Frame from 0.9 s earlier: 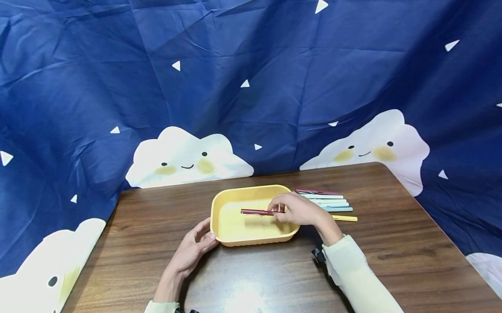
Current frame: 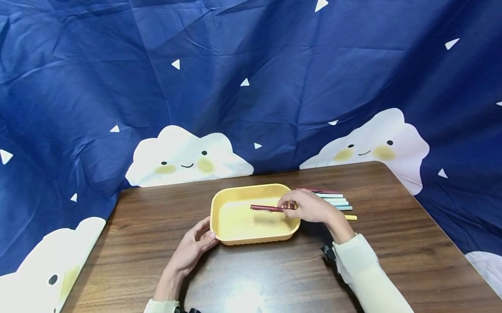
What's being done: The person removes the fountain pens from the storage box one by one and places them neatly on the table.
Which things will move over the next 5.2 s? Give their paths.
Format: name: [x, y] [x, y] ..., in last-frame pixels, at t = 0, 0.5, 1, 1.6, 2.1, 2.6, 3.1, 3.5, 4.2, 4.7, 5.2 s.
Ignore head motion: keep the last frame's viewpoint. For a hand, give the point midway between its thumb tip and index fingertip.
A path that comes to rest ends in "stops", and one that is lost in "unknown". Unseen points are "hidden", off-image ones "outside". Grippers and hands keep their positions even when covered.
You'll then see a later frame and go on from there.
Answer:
dark red fountain pen: [274, 210] [279, 209] [284, 209] [292, 208] [296, 208] [297, 209] [300, 208] [304, 209] [314, 209] [321, 211] [327, 216]
right hand: [288, 211] [294, 210] [300, 212] [307, 212] [310, 212] [311, 213] [314, 212] [318, 212] [330, 214] [335, 214] [339, 218]

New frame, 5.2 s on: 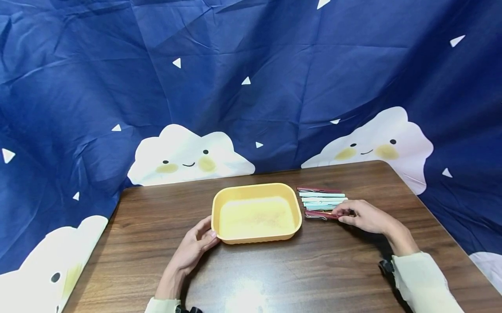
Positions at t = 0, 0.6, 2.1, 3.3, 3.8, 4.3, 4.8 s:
left hand: [222, 225] [222, 225] [222, 225] [213, 216] [211, 210] [217, 208] [224, 216]
right hand: [341, 217] [341, 217] [343, 215] [327, 189] [307, 186] [289, 191] [280, 203]

